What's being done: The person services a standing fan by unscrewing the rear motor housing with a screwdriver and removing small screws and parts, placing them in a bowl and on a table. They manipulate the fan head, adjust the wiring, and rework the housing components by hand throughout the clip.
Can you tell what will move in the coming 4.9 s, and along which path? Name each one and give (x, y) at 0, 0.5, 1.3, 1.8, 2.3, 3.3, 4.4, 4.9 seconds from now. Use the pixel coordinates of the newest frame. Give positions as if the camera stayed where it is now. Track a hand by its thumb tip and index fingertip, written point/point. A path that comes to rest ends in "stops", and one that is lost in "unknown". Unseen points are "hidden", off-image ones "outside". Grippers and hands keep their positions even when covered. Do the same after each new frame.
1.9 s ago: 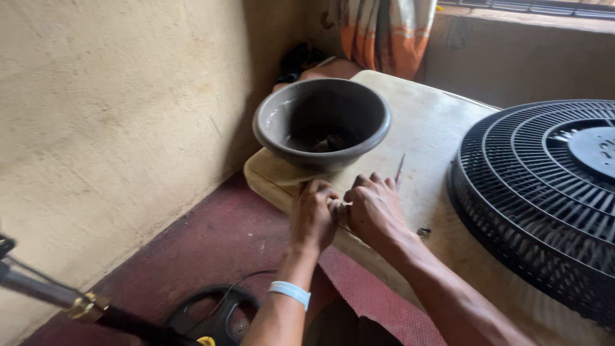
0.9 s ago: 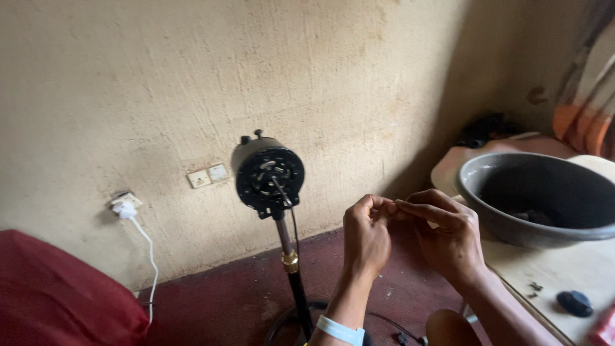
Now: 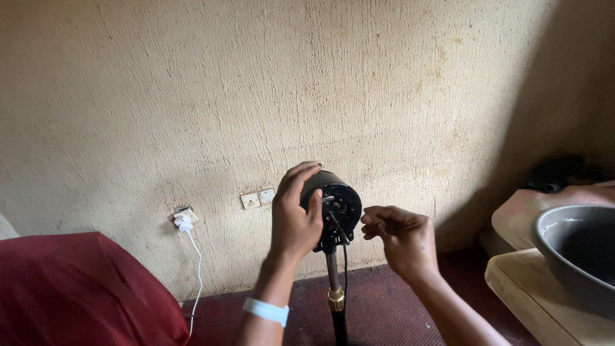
small dark metal screw: (364, 211) (362, 220) (359, 231) (358, 230) (343, 209) (328, 203) hidden hidden
left hand: (317, 192)/(317, 169) (328, 199)/(332, 177) (329, 200)/(333, 180) (327, 191)/(332, 177) stops
right hand: (370, 218)/(364, 213) (359, 229)/(356, 232) (363, 228)/(349, 236) (359, 229)/(351, 238) (349, 209)/(346, 209) (332, 204)/(334, 196) (336, 195)/(333, 194) (332, 200)/(327, 193)

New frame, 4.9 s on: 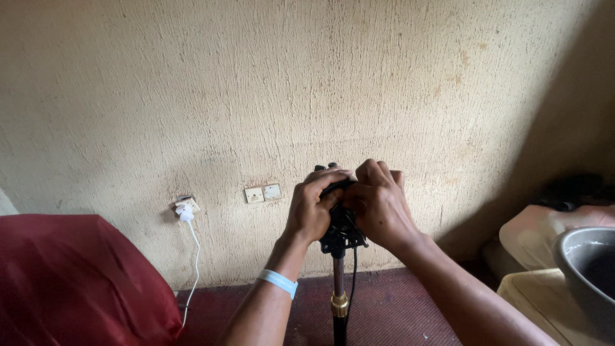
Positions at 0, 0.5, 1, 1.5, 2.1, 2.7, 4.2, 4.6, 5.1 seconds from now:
left hand: (340, 192)/(348, 175) (340, 194)/(348, 177) (338, 193)/(344, 175) (339, 191)/(345, 173) (343, 192)/(349, 176) (345, 195)/(351, 172) (450, 344)/(450, 316) outside outside
right hand: (350, 203)/(345, 195) (351, 195)/(353, 187) (348, 202)/(344, 191) (346, 202)/(343, 193) (351, 209)/(347, 198) (356, 208)/(357, 201) (458, 335)/(453, 322) outside outside

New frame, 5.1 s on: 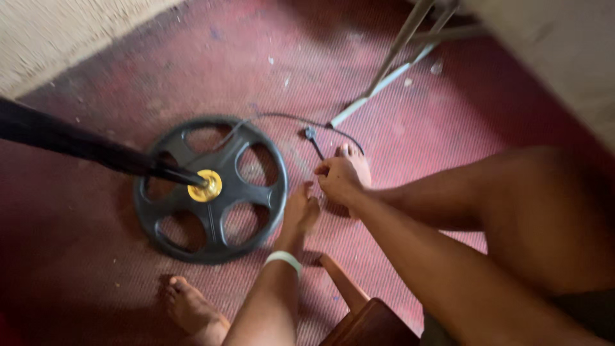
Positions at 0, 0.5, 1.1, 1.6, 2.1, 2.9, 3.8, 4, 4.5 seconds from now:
left hand: (310, 194)/(310, 178) (305, 204)/(305, 189) (313, 205)/(316, 191) (316, 202)/(317, 193) (316, 190)/(314, 176) (292, 132)/(291, 100) unknown
right hand: (321, 178)/(318, 175) (321, 198)/(318, 197) (325, 195)/(324, 195) (315, 192)/(319, 189) (315, 176)/(314, 174) (288, 99)/(285, 97) unknown

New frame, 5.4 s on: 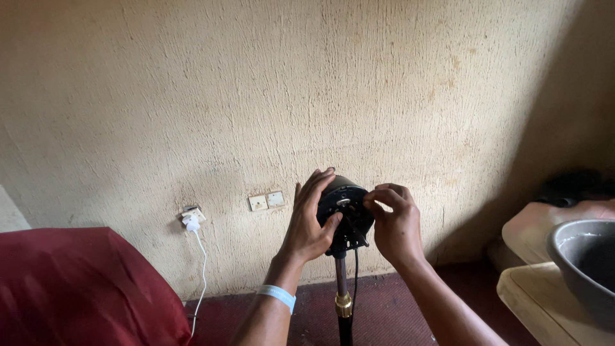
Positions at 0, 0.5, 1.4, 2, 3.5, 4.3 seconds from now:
small dark metal screw: (365, 200) (368, 196) (348, 206) (346, 204) hidden (348, 205)
left hand: (342, 213)/(333, 175) (343, 207)/(340, 179) (344, 203)/(343, 181) stops
right hand: (372, 204)/(368, 199) (373, 201)/(370, 196) (351, 208)/(352, 200) stops

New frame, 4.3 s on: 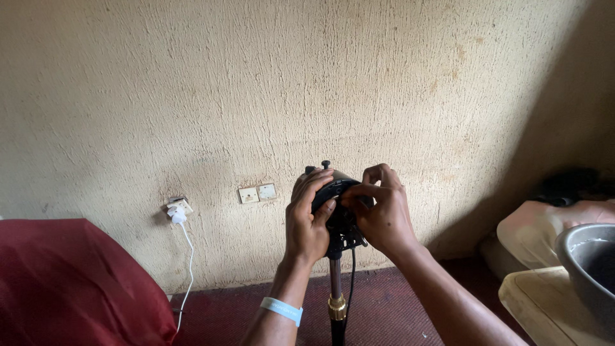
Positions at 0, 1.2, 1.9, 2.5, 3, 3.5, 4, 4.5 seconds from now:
small dark metal screw: (343, 200) (351, 200) (362, 199) (383, 205) (384, 222) (377, 239) stops
left hand: (334, 197)/(331, 177) (331, 193)/(328, 175) (332, 192)/(330, 173) (333, 194)/(331, 174) (334, 195)/(333, 175) (335, 192)/(341, 172) stops
right hand: (348, 203)/(348, 195) (355, 200)/(356, 193) (364, 196)/(364, 195) (386, 208)/(387, 206) (383, 220)/(380, 222) (378, 242)/(374, 240) (381, 238)/(372, 243) (382, 235)/(373, 240)

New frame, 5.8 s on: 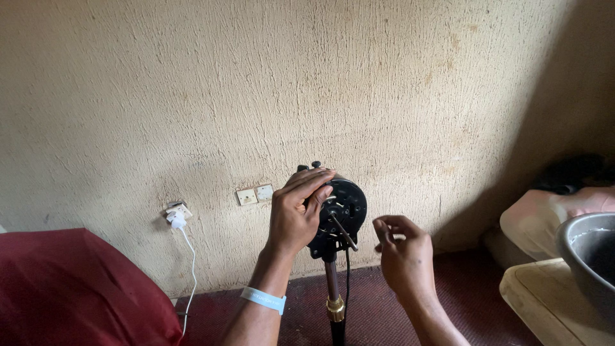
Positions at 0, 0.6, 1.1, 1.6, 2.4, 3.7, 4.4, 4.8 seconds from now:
small dark metal screw: (378, 222) (336, 202) (333, 201) hidden hidden (336, 196) (332, 200) (332, 201)
right hand: (376, 223)/(376, 224) (342, 205)/(341, 198) (338, 206)/(338, 197) (336, 202)/(336, 195) (340, 200)/(334, 192) (341, 195)/(342, 188) (338, 204)/(332, 201) (339, 208)/(337, 199)

